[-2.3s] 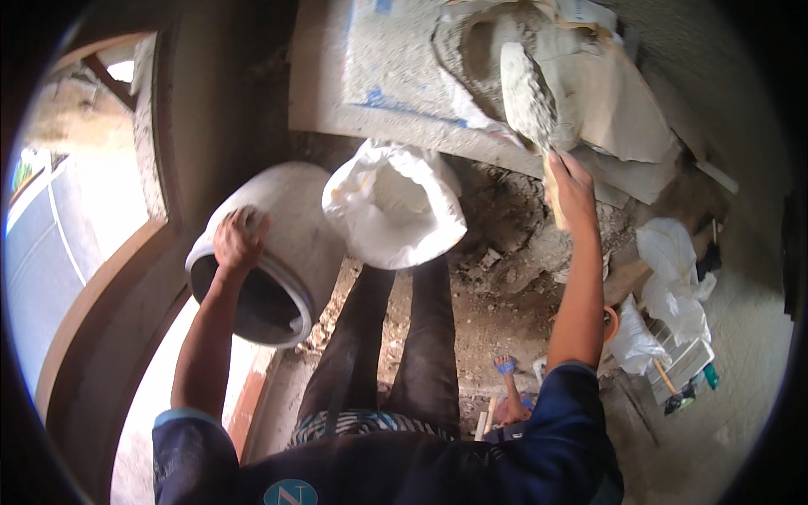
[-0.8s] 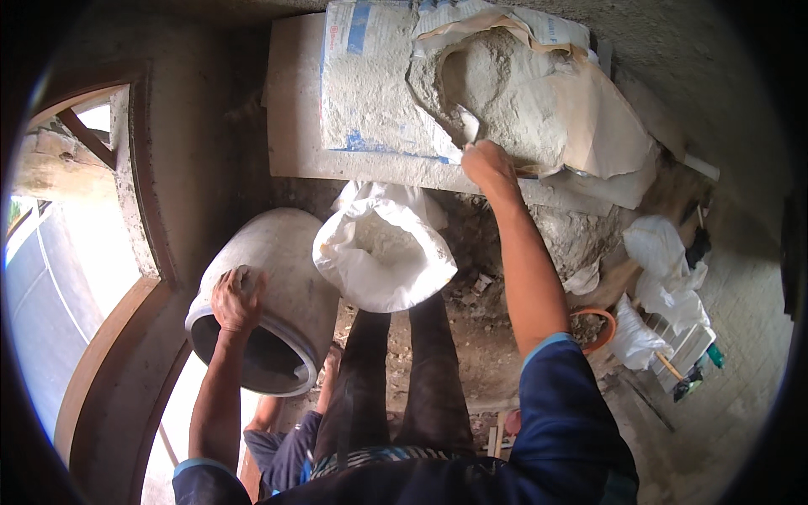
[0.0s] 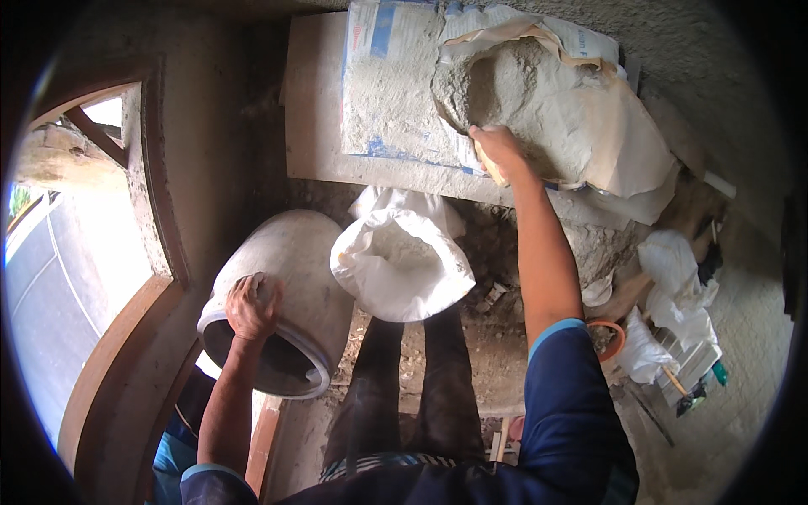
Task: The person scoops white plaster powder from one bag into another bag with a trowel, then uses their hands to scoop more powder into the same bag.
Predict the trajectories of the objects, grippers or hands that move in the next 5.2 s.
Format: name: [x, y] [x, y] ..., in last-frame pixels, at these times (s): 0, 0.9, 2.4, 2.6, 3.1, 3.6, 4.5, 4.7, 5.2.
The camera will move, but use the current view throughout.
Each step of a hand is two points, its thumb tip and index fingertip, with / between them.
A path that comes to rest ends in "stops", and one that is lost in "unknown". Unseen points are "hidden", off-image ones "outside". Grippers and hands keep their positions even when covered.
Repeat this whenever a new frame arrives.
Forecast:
trowel with wooden handle: [475, 124] [511, 128] [485, 297] [539, 205] [520, 96] [502, 95] [489, 104] [511, 112] [542, 135]
right hand: [470, 127]/[474, 143] [522, 137]/[518, 150] [494, 339]/[500, 316] [546, 255]/[549, 232] [513, 107]/[516, 116] [502, 102]/[507, 112] [498, 113]/[495, 124] [522, 126]/[517, 136] [554, 158]/[548, 166]

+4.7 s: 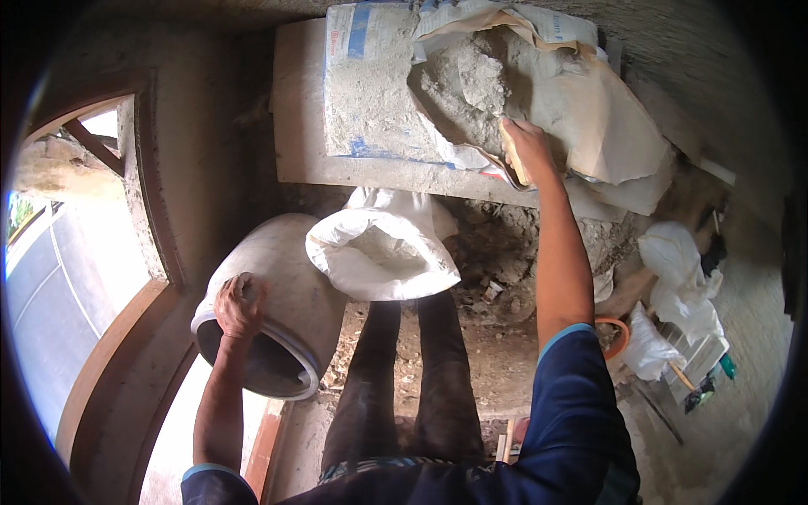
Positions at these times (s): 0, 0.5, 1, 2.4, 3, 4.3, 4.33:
trowel with wooden handle: [492, 106] [524, 126] [448, 252] [425, 292] [505, 131] [470, 134] [469, 134]
left hand: [266, 285]/[250, 280] [264, 281]/[250, 277] [278, 277]/[260, 263] [334, 268]/[311, 245] [268, 282]/[257, 278] stops
right hand: [504, 119]/[501, 130] [537, 148]/[533, 158] [484, 287]/[486, 274] [430, 334]/[441, 305] [513, 146]/[522, 156] [479, 140]/[488, 156] [479, 140]/[488, 156]

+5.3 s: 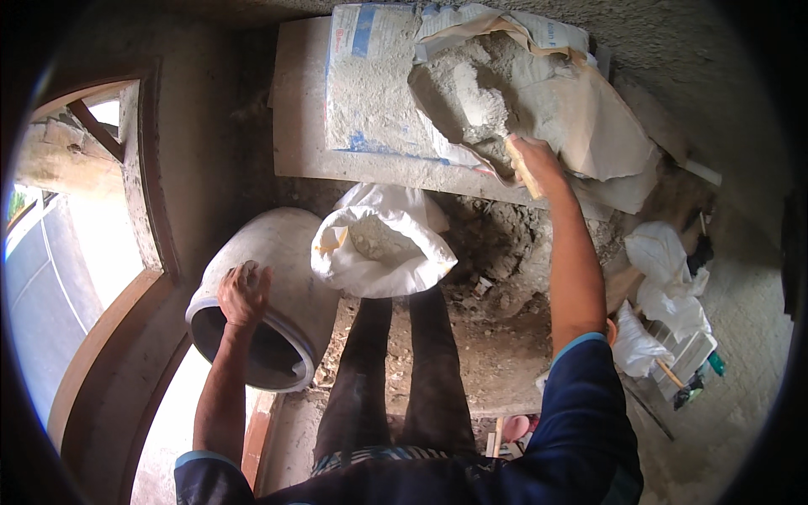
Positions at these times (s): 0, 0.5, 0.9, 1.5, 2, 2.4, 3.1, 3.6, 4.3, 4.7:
trowel with wooden handle: [495, 122] [509, 124] [471, 227] [405, 260] [416, 286] [512, 234] [504, 103] [478, 110] [501, 113] [494, 173]
right hand: [511, 135]/[508, 150] [528, 147]/[524, 159] [501, 252]/[497, 254] [401, 273]/[407, 272] [415, 313]/[422, 306] [509, 286]/[516, 264] [498, 112]/[504, 120] [483, 116]/[489, 125] [511, 133]/[508, 144] [514, 208]/[511, 208]

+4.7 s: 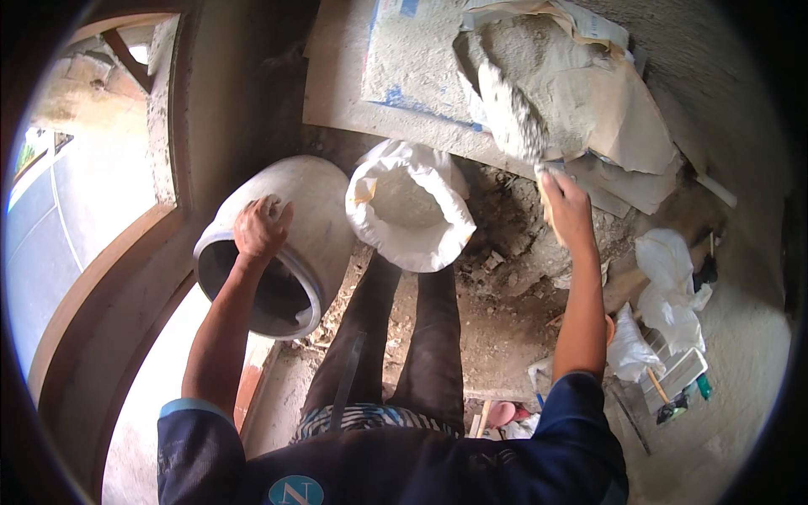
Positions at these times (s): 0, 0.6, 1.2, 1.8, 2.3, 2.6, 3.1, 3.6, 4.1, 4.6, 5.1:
trowel with wooden handle: [526, 143] [430, 229] [541, 183] [530, 111] [506, 113] [502, 108] [506, 106] [526, 92] [545, 115] [457, 243] [420, 246]
right hand: [542, 177]/[538, 179] [424, 248]/[434, 249] [551, 217]/[553, 209] [530, 125]/[536, 135] [507, 119]/[513, 129] [509, 120]/[513, 132] [519, 118]/[518, 130] [544, 108]/[543, 119] [564, 140]/[560, 148] [485, 264]/[490, 261] [425, 259]/[428, 270]

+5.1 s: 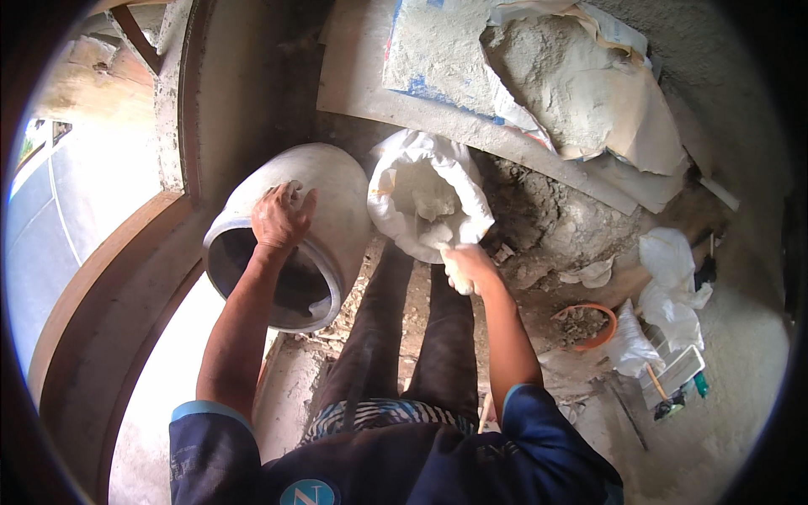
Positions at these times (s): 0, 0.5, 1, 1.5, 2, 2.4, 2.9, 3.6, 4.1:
trowel with wooden handle: [439, 237] [561, 178] [568, 69] [532, 79] [533, 81] [554, 98] [566, 111] [477, 227] [446, 211]
left hand: [313, 194]/[299, 189] [309, 195]/[295, 192] [304, 202]/[293, 194] [302, 203]/[292, 195] [301, 202]/[291, 195] [340, 188]/[317, 163] [433, 166]/[432, 161] [389, 184]/[376, 166] [387, 180]/[379, 181]
right hand: [444, 250]/[447, 262] [560, 232]/[562, 218] [555, 81]/[559, 89] [537, 86]/[540, 94] [540, 91]/[538, 106] [562, 115]/[558, 126] [576, 138]/[570, 145] [505, 254]/[508, 242] [441, 239]/[447, 227]

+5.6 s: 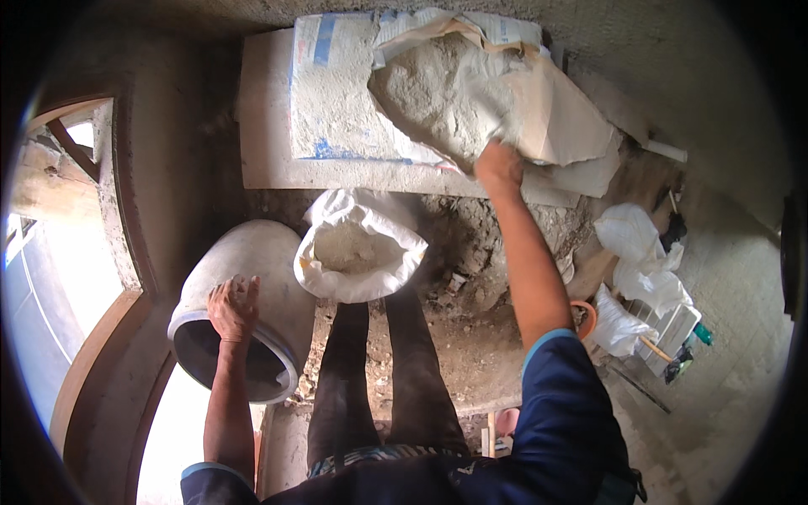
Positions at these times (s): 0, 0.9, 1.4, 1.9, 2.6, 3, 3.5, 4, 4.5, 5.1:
trowel with wooden handle: [490, 122] [560, 312] [590, 297] [563, 195] [560, 177] [577, 156] [567, 127] [577, 128] [605, 124] [608, 146]
torn paper plaster bag: [444, 91] [444, 91] [444, 91] [444, 91] [453, 107] [452, 104] [445, 92] [452, 91] [448, 88] [450, 98]
left hand: [254, 280]/[242, 284] [263, 272]/[250, 272] [266, 272]/[252, 273] [421, 223]/[407, 221] [464, 180]/[463, 197] [457, 188]/[457, 198] [447, 187]/[457, 185] [447, 171]/[457, 180] [431, 168]/[438, 182] [418, 154]/[408, 183]
right hand: [490, 149]/[497, 146] [523, 327]/[529, 333] [546, 300]/[547, 307] [521, 197]/[527, 201] [522, 166]/[526, 162] [538, 150]/[539, 144] [539, 122]/[539, 115] [545, 126]/[548, 118] [565, 124]/[570, 114] [566, 141]/[573, 136]

